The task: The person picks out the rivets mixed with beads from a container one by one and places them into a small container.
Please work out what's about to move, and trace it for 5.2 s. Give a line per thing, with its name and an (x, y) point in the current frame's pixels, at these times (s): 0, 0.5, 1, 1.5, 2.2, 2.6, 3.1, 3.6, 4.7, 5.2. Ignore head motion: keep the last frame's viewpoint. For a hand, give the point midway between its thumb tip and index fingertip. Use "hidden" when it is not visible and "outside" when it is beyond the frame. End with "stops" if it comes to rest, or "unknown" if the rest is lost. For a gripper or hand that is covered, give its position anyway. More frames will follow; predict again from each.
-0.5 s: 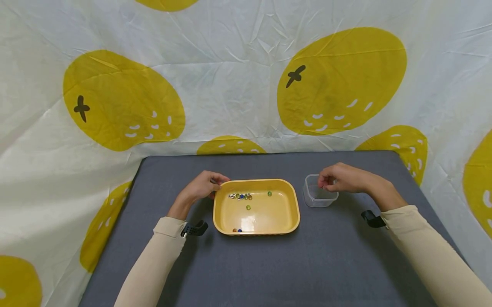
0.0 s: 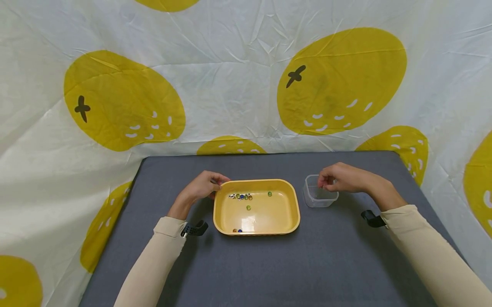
right hand: (328, 189) (329, 188) (324, 186) (310, 186) (296, 185) (288, 184) (280, 186) (272, 192) (258, 201) (261, 203)

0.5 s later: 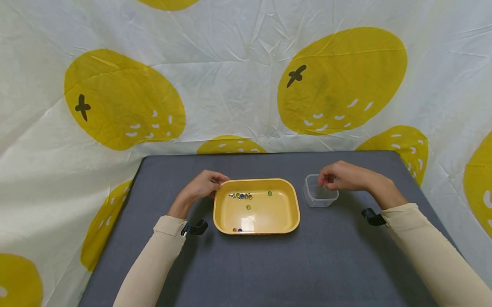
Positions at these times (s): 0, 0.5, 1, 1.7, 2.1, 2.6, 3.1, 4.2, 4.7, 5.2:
right hand: (329, 188) (324, 186) (310, 185) (296, 184) (288, 184) (281, 186) (272, 191) (258, 201) (261, 202) (268, 203)

